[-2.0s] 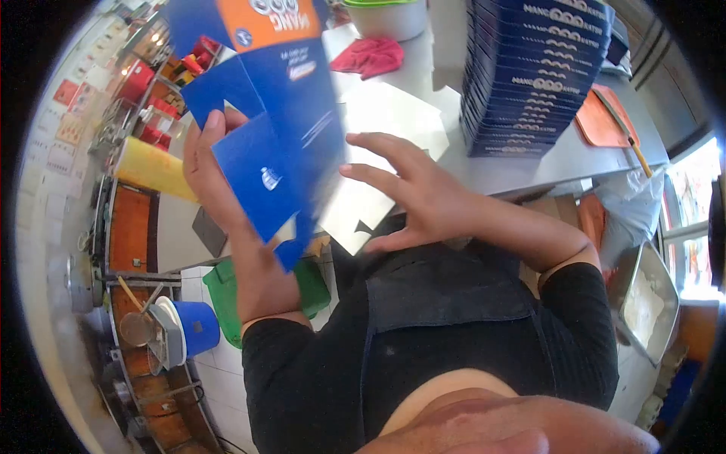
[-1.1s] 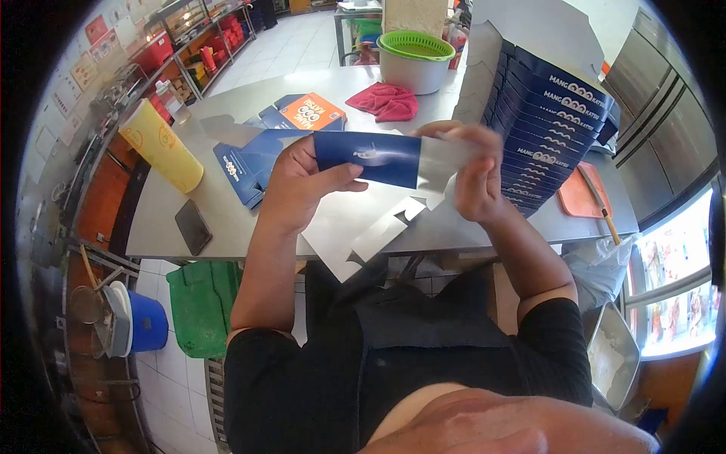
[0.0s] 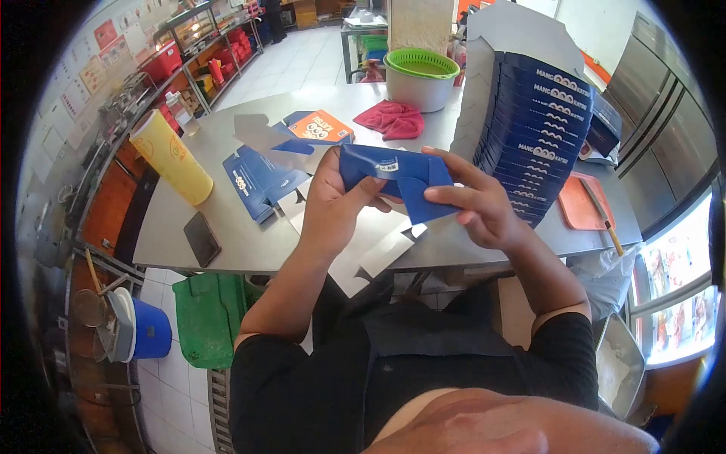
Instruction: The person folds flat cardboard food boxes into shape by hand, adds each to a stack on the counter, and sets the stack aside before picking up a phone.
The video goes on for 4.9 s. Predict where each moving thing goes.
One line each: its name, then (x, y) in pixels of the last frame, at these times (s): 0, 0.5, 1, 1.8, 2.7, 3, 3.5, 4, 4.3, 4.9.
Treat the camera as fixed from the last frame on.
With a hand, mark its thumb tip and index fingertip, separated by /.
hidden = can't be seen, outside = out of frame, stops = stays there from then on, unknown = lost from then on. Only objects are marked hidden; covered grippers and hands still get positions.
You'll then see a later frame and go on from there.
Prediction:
blue and orange cardboard food box: (383, 173) (398, 167) (387, 165) (468, 148) (468, 136) (479, 128) (445, 134) (488, 185) (471, 192) (443, 151)
left hand: (381, 168)/(367, 143) (399, 175)/(381, 146) (396, 176)/(393, 152) (443, 188)/(430, 143) (434, 161)/(460, 156) (457, 172)/(478, 140) (423, 151)/(366, 102) (453, 247)/(464, 145) (445, 248)/(476, 184) (441, 205)/(450, 154)
right hand: (462, 221)/(430, 183) (431, 221)/(429, 187) (405, 229)/(420, 173) (509, 127)/(509, 111) (472, 153)/(472, 140) (509, 157)/(493, 152) (516, 188)/(476, 177) (531, 129)/(492, 100) (506, 111)/(478, 92) (469, 180)/(445, 161)

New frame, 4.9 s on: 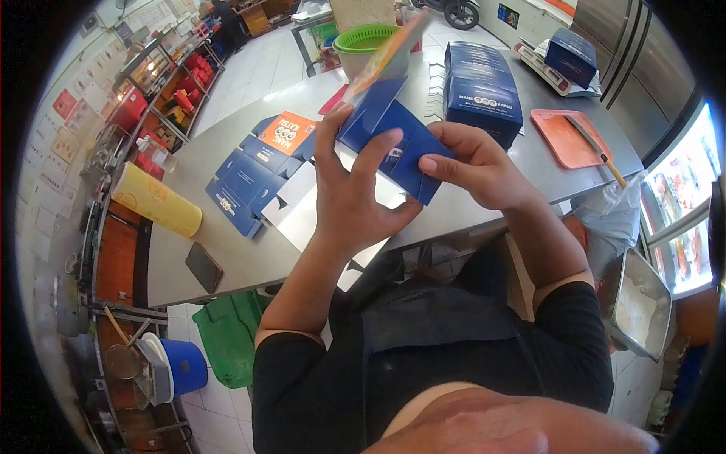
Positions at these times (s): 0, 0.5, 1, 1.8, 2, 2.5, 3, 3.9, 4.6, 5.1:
blue and orange cardboard food box: (391, 136) (372, 117) (370, 110) (422, 167) (426, 171) (434, 161) (443, 159) (607, 198) (625, 183) (685, 168)
stack of folded blue food boxes: (481, 91) (481, 91) (481, 91) (481, 91) (481, 91) (481, 91) (481, 91) (477, 98) (493, 89) (554, 138)
left hand: (410, 190)/(395, 139) (388, 159)/(347, 131) (411, 164)/(375, 142) (415, 224)/(421, 185) (411, 225)/(424, 183) (414, 231)/(429, 192) (425, 224)/(442, 189) (497, 57)/(480, 47) (498, 10)/(482, 3) (521, 72)/(522, 65)
right hand: (424, 162)/(399, 145) (423, 154)/(425, 146) (412, 151)/(412, 146) (438, 148)/(451, 139) (443, 139)/(457, 138) (449, 175)/(467, 175) (462, 181)/(467, 184) (620, 210)/(615, 204) (632, 201)/(633, 195) unknown

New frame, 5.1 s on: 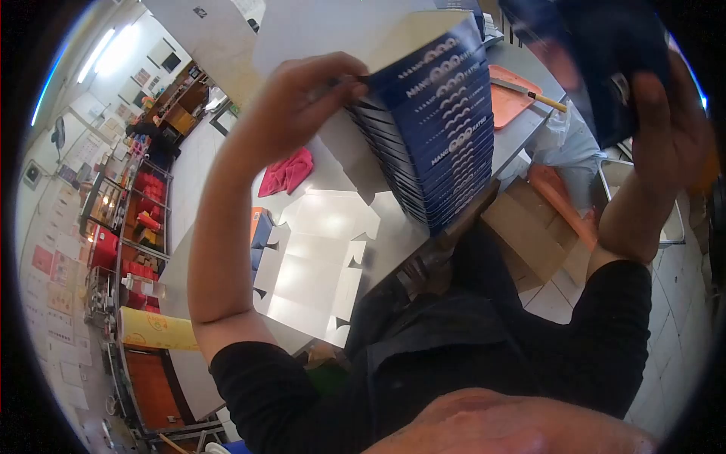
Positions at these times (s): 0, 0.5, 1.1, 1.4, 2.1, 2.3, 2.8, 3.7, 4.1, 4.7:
blue and orange cardboard food box: (596, 62) outside (325, 56) (328, 55) (386, 77) (402, 59) (409, 43) (408, 38) (407, 46) (388, 49)
stack of folded blue food boxes: (437, 131) (449, 164) (447, 194) (445, 177) (449, 170) (455, 170) (450, 127) (439, 129) (433, 133) (416, 119)
left hand: (362, 95)/(364, 84) (432, 93)/(448, 77) (449, 98)/(439, 86) (431, 106)/(390, 94) (429, 124)/(367, 95) (454, 133)/(390, 85) (471, 154)/(388, 88) (396, 136)/(346, 120) (384, 127)/(352, 100) (388, 162)/(368, 142)
right hand: (642, 77)/(640, 40) outside (361, 60)/(403, 30) (362, 68)/(396, 45) (370, 69)/(375, 63) outside (483, 43)/(460, 52) (511, 78)/(469, 55) (508, 104)/(479, 65) (471, 186)/(477, 138)

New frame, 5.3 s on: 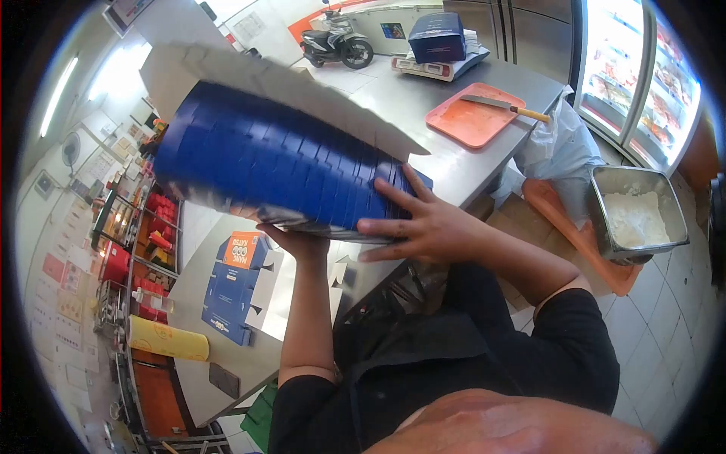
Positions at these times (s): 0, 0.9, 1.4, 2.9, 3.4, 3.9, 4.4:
stack of folded blue food boxes: (289, 165) (354, 86) (426, 2) (437, 30) stops
left hand: (254, 225)/(279, 185) (233, 207)/(252, 166) (224, 306)/(215, 287) (249, 287)/(215, 238) (276, 315)/(249, 278) (229, 352)/(192, 336) (224, 371)/(210, 383)
right hand: (407, 248)/(365, 258) (431, 144)/(408, 129) (433, 10)/(431, 19) (337, 178)/(337, 169) (389, 228)/(388, 219) (472, 299)/(477, 295) (364, 269)/(366, 265)

